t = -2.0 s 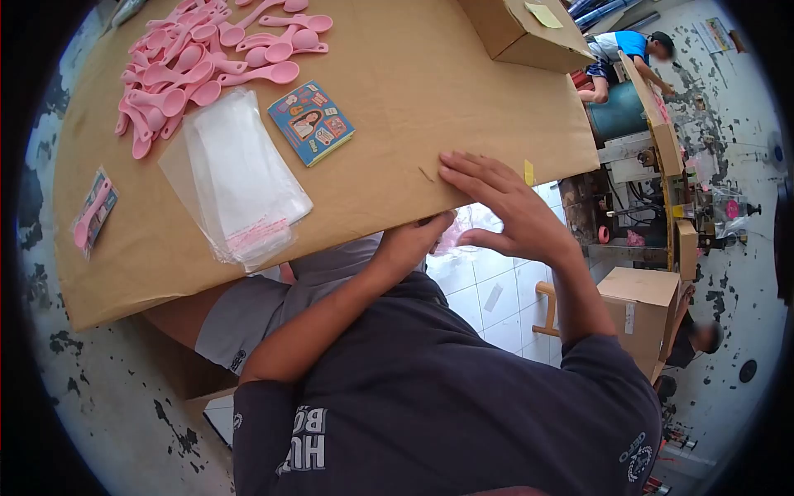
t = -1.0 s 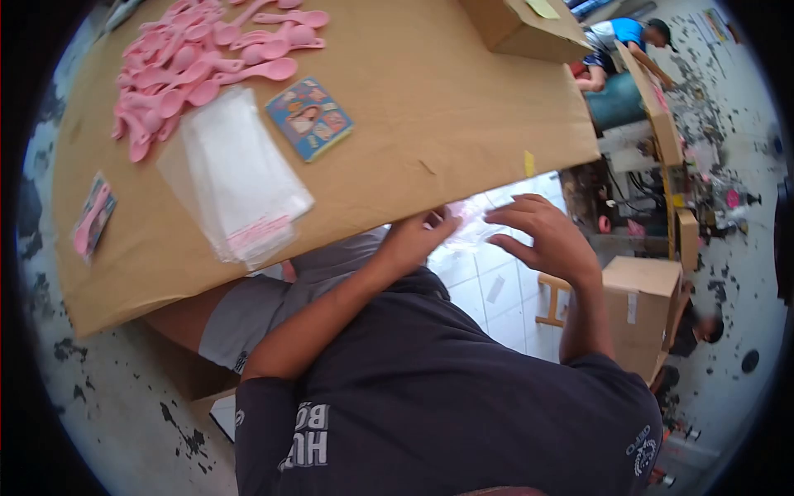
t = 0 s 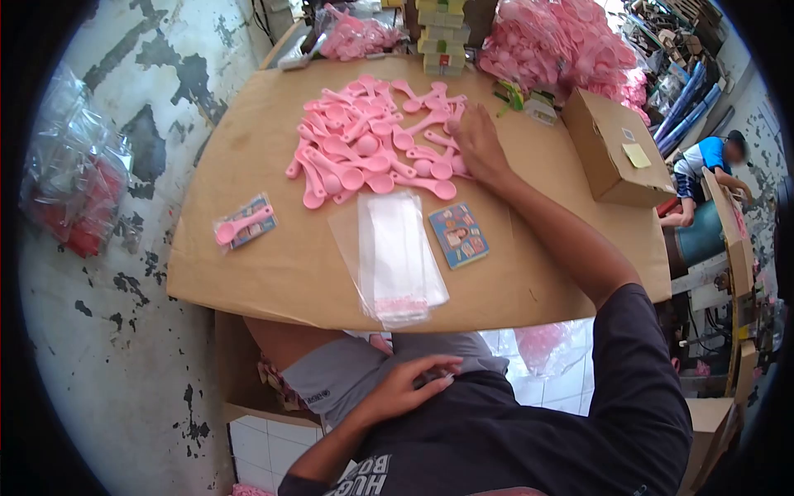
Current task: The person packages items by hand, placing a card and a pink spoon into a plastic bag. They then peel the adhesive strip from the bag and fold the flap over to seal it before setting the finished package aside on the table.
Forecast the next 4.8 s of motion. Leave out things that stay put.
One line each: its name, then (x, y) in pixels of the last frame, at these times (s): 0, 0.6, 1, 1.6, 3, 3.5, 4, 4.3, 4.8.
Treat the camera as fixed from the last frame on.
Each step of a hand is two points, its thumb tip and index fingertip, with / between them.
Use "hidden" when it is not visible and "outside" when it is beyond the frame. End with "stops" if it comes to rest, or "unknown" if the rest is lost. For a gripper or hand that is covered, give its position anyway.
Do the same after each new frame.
left hand: (448, 382)/(459, 360) (246, 195)/(251, 183) (311, 90)/(303, 94) (248, 99)/(236, 96) (208, 152)/(203, 163) (205, 152)/(201, 163) (206, 153)/(202, 162) (206, 153)/(201, 162) (207, 152)/(195, 157)
right hand: (448, 124)/(465, 101) (406, 75)/(413, 67) (421, 65)/(416, 62) (421, 66)/(422, 56) (409, 75)/(413, 67) stops

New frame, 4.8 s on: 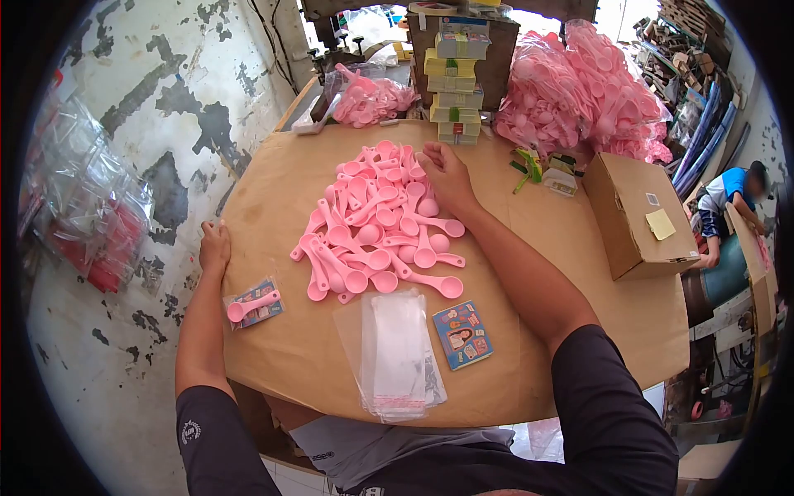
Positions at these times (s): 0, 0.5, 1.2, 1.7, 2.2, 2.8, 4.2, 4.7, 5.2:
left hand: (222, 219)/(211, 221) (228, 217)/(223, 211) (229, 216)/(212, 209) (226, 217)/(221, 213) (228, 217)/(217, 210) (222, 214)/(206, 195) (221, 219)/(216, 234) stops
right hand: (419, 153)/(426, 144) (419, 154)/(425, 143) (420, 152)/(425, 143) (419, 153)/(425, 143) (419, 153)/(426, 144) (420, 153)/(427, 144) (416, 155)/(420, 146) (402, 177)/(408, 158) (409, 173)/(411, 158)

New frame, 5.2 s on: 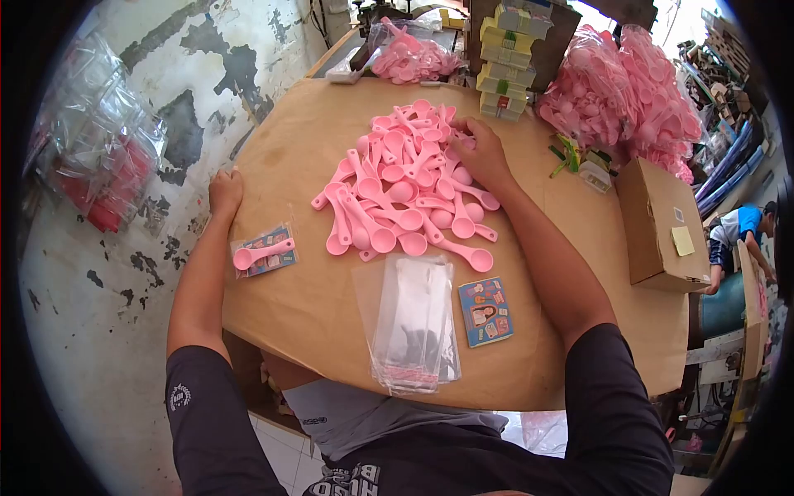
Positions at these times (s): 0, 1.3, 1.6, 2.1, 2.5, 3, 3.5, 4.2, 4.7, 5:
pink plastic spoon: (452, 136) (446, 118) (473, 106) (463, 132) (463, 132) hidden hidden hidden hidden hidden
left hand: (234, 163)/(227, 174) (234, 158)/(219, 159) (232, 157)/(223, 155) (235, 155)/(217, 150) (228, 149)/(210, 140) (415, 80)/(411, 49) (571, 185)/(566, 169) (574, 279)/(583, 245) outside/(496, 467) unknown
right hand: (450, 136)/(454, 122) (465, 130)/(467, 124) (481, 119)/(487, 116) (475, 115)/(484, 109) (483, 110)/(484, 107) (477, 115)/(485, 107) (466, 113)/(479, 105) (477, 120)/(488, 101) (490, 114)/(486, 121) (488, 113)/(488, 121)

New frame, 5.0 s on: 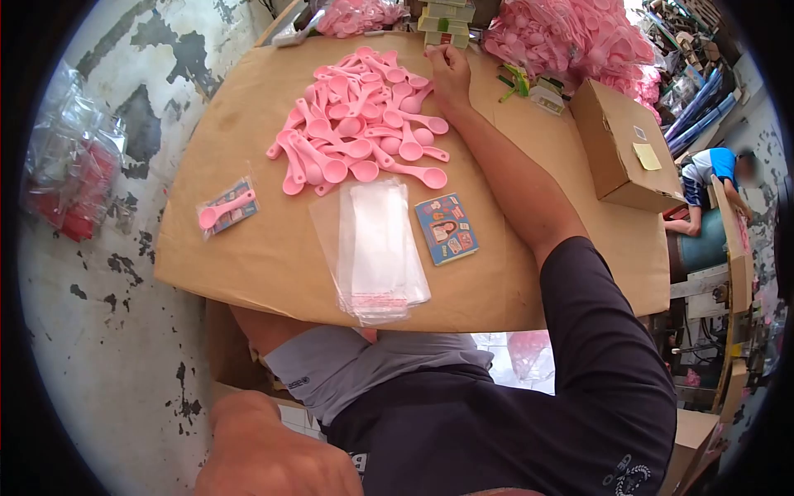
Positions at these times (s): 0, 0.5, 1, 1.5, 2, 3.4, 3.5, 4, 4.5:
clear plastic bag: (349, 257) (349, 257) (349, 257) (349, 257) (349, 257) (329, 292) (347, 329) (322, 265) (329, 242)
blue illustrated card: (447, 227) (447, 227) (447, 227) (447, 227) (447, 227) (447, 227) (447, 227) (447, 222) (428, 246)
right hand: (429, 46)/(430, 54) (428, 45)/(426, 52) (427, 45)/(429, 53) (424, 46)/(426, 53) (425, 48)/(423, 54) (376, 327)/(372, 315) (388, 337)/(386, 318) (455, 234)/(480, 234) (436, 258)/(435, 245)

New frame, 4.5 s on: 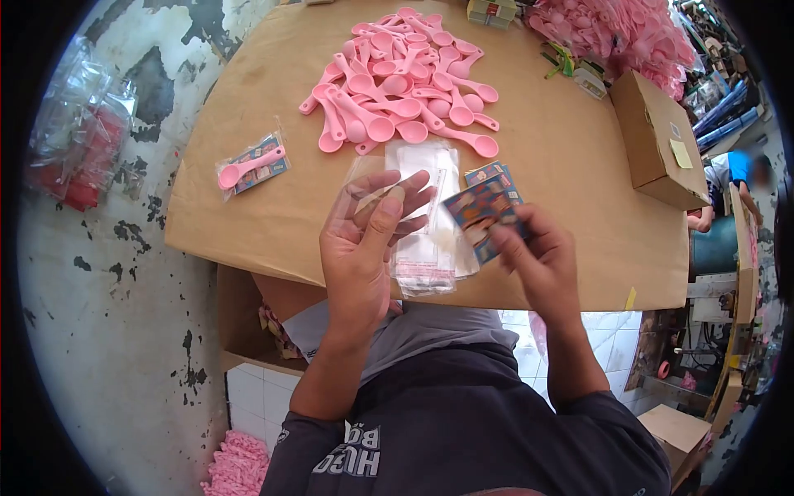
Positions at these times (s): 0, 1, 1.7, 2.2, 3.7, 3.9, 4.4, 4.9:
clear plastic bag: (387, 205) (425, 218) (444, 219) (401, 225) (296, 211) (302, 207) (369, 208) (397, 228)
blue illustrated card: (486, 216) (420, 203) (441, 231) (402, 218) (296, 207) (300, 202) (360, 197) (395, 218)
pink plastic spoon: (470, 139) (470, 139) (470, 139) (470, 139) (547, 163) (490, 202) (388, 209) (394, 194)
left hand: (394, 191)/(397, 172) (449, 217)/(455, 192) (415, 183)/(408, 120) (412, 187)/(427, 153) (241, 192)/(267, 158) (246, 191)/(272, 152) (303, 168)/(345, 137) (377, 179)/(404, 155)
right hand: (499, 229)/(495, 216) (464, 221)/(466, 209) (462, 236)/(464, 227) (456, 242)/(483, 212) (581, 170)/(581, 162) (539, 211)/(539, 199) (452, 240)/(463, 199) (426, 246)/(446, 204)

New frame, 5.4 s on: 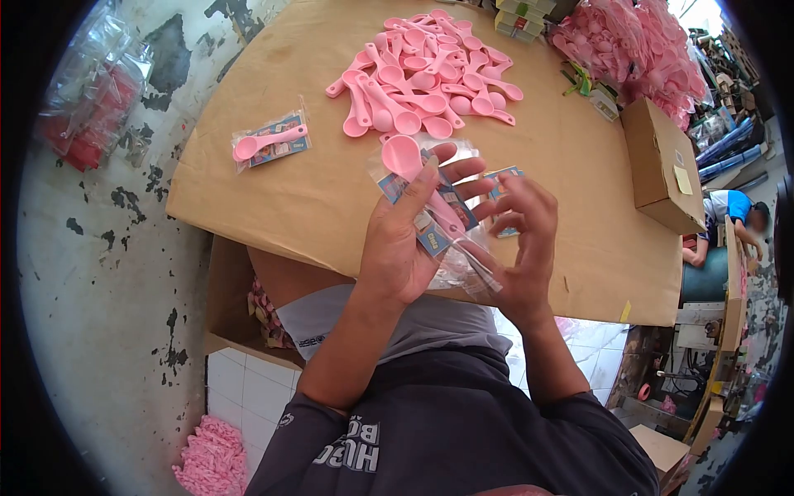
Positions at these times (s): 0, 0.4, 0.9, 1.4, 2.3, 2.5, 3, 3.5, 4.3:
clear plastic bag: (432, 217) (441, 213) (506, 229) (468, 236) (478, 259) (471, 253) (471, 237) stops
blue illustrated card: (427, 207) (435, 206) (507, 229) (463, 249) (477, 263) (471, 254) (471, 237) stops
pink plastic spoon: (422, 185) (429, 188) (535, 191) (458, 292) (464, 289) (465, 289) (476, 272) (474, 269) hidden
thin adhesive liner strip: hidden hidden hidden (500, 170) (553, 197) (602, 191) hidden hidden hidden
left hand: (425, 161)/(450, 143) (412, 156)/(452, 141) (439, 178)/(471, 156) (475, 213)/(469, 175) (490, 242)/(488, 198) (482, 223)/(480, 197) (469, 210)/(474, 193) (459, 206)/(462, 189) (462, 209)/(463, 189)
right hand: (462, 236)/(494, 191) (508, 220)/(503, 188) (507, 238)/(522, 176) (519, 203)/(547, 168) (579, 176)/(576, 165) (621, 179)/(617, 172) (505, 222)/(498, 206) (525, 199)/(510, 192) (508, 210)/(503, 198)

